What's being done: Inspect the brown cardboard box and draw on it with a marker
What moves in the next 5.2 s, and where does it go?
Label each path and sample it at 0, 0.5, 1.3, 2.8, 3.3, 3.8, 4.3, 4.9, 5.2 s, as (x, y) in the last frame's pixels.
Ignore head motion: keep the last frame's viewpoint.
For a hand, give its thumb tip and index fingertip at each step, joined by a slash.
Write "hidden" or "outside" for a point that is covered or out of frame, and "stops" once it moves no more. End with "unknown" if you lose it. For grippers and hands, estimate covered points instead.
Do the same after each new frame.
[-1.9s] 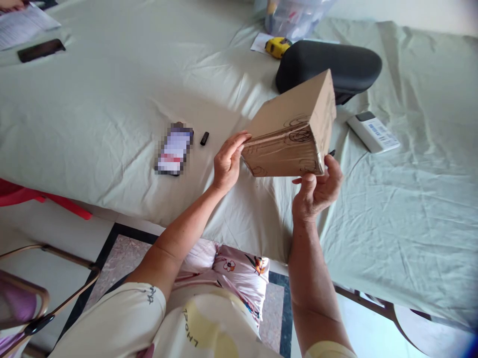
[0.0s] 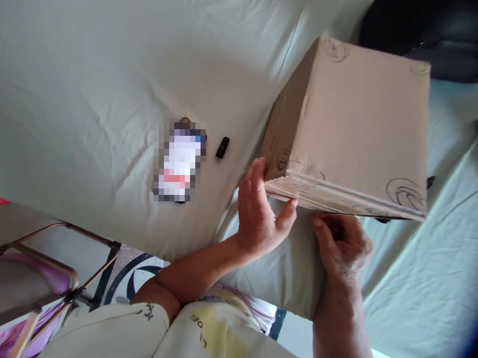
brown cardboard box: (351, 129) (344, 129) (349, 127) (359, 178) (385, 168) (398, 180) (365, 155) (376, 181) (363, 173)
left hand: (298, 198)/(264, 159) (272, 194)/(249, 163) (263, 189)/(260, 155) (287, 194)/(266, 166) (317, 218)/(268, 140) (334, 222)/(287, 146) unknown
right hand: (311, 217)/(318, 216) (308, 223)/(307, 224) (308, 217)/(308, 218) (338, 239)/(364, 201) (340, 230)/(360, 209) (316, 239)/(317, 214) (420, 222)/(453, 204) (453, 241)/(421, 209) (409, 239)/(403, 198)

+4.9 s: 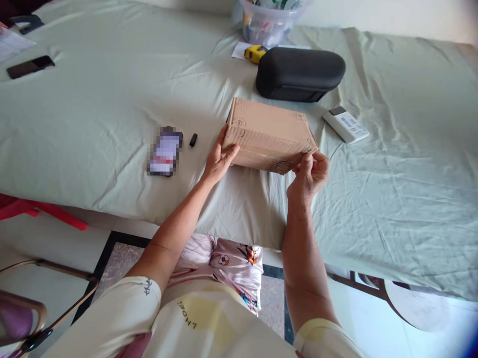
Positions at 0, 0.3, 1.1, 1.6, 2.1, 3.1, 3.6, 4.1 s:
brown cardboard box: (269, 135) (262, 132) (272, 134) (276, 129) (262, 130) (258, 133) (255, 133) (253, 132)
left hand: (239, 144)/(229, 125) (228, 135)/(218, 124) (253, 162)/(222, 127) (248, 153)/(219, 125) (217, 136)/(215, 135) (215, 138)/(214, 140) (221, 139)/(213, 129) (230, 139)/(212, 130)
right hand: (308, 156)/(301, 152) (290, 157)/(289, 146) (260, 160)/(288, 159) (281, 158)/(292, 155) (289, 155)/(288, 154) (277, 156)/(306, 129) (276, 152)/(287, 134) (272, 152)/(290, 132)

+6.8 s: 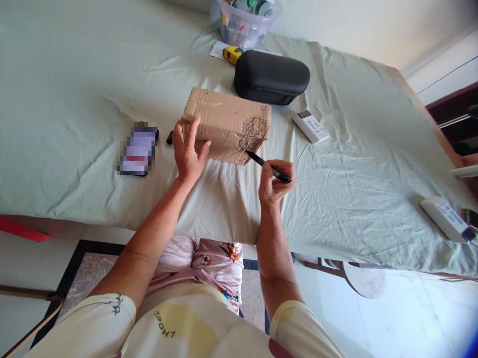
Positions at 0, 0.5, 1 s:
black marker pen: (268, 166) (271, 168) (275, 155)
left hand: (211, 141)/(196, 118) (210, 141)/(198, 120) (192, 137)/(173, 109)
right hand: (270, 163)/(266, 165) (270, 162)/(265, 165) (267, 159)/(271, 150)

